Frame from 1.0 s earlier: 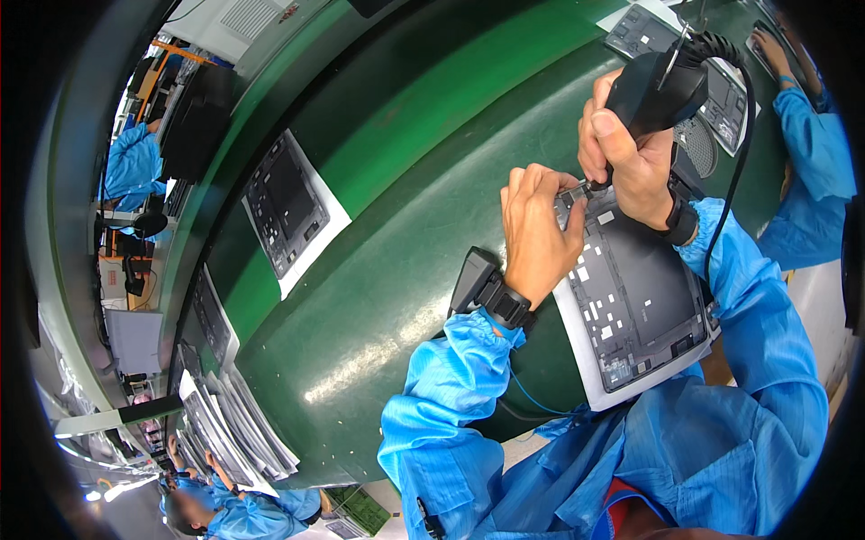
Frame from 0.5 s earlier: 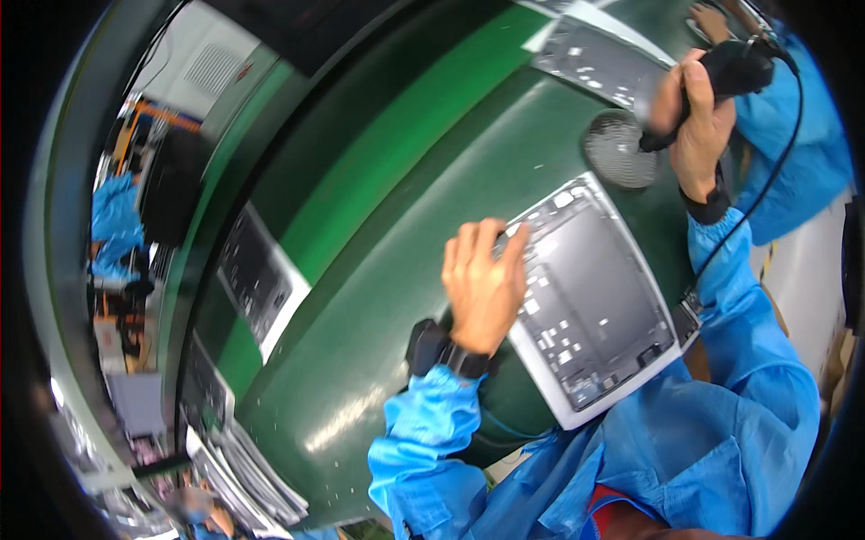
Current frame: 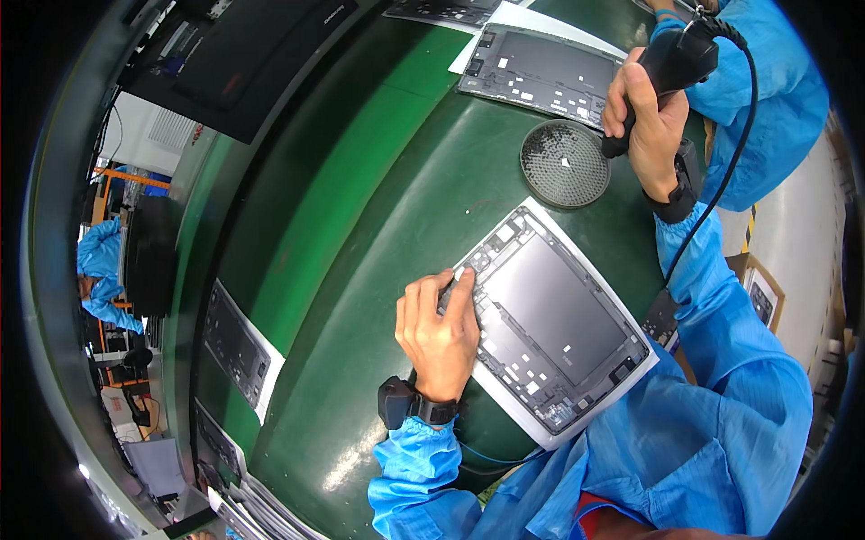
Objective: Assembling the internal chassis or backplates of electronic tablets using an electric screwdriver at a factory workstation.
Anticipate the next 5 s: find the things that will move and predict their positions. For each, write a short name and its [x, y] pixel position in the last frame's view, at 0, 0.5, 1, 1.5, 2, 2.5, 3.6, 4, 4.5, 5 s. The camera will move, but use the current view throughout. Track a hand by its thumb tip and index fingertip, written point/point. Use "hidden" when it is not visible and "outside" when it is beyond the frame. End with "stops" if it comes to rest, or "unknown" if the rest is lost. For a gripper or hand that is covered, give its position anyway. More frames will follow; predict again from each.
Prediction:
black electric screwdriver: [666, 70] [674, 69] [395, 243] [399, 241] [394, 256] [398, 258] [608, 13] stops
tablet chassis on white sheet: [547, 321] [543, 325] [544, 348] [543, 347] [545, 348] [541, 350] [539, 337] [493, 361] [268, 291] [256, 299]
tablet chassis on white sheet: [441, 9] [441, 9] [441, 9] [441, 9] [441, 9] [441, 9] [441, 9] [441, 9] [380, 50] [318, 127]
left hand: [464, 287]/[470, 274] [462, 288]/[449, 275] [468, 282]/[440, 282] [470, 281]/[442, 278] [470, 281]/[441, 279] [469, 280]/[442, 279] [422, 298]/[403, 289] [398, 305]/[353, 282] [232, 287]/[213, 289] [339, 133]/[347, 131]
right hand: [632, 64]/[620, 73] [636, 56]/[620, 52] [377, 249]/[392, 248] [379, 246]/[392, 244] [376, 264]/[395, 266] [378, 266]/[392, 259] [510, 199]/[515, 153] [507, 272]/[503, 236] [421, 94]/[416, 76] [358, 178]/[346, 162]

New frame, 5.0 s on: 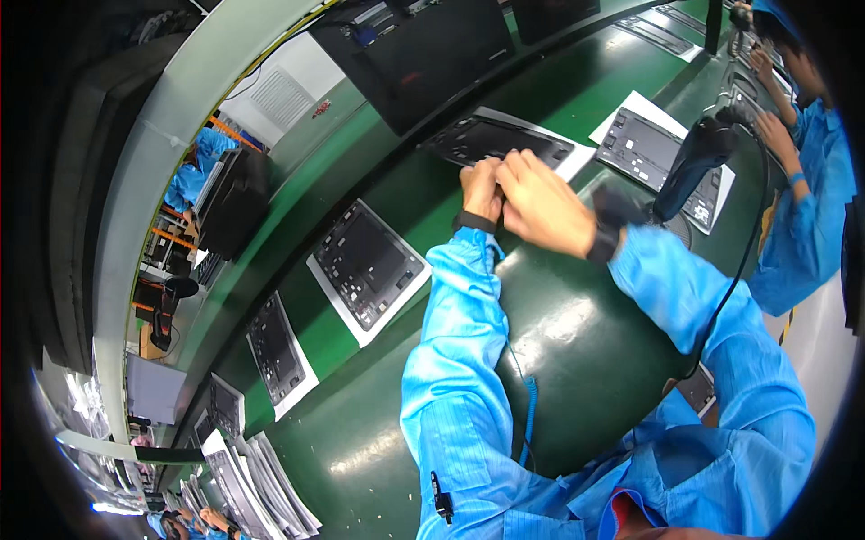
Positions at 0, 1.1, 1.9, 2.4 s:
black electric screwdriver: [693, 162] [740, 151] [737, 163] [745, 162]
tablet chassis on white sheet: [506, 144] [652, 324] [654, 315] [648, 320]
left hand: [494, 156]/[498, 157] [595, 280]/[588, 263] stops
right hand: [518, 198]/[516, 182] [728, 154]/[718, 142] [718, 163]/[711, 165] [723, 159]/[711, 157]

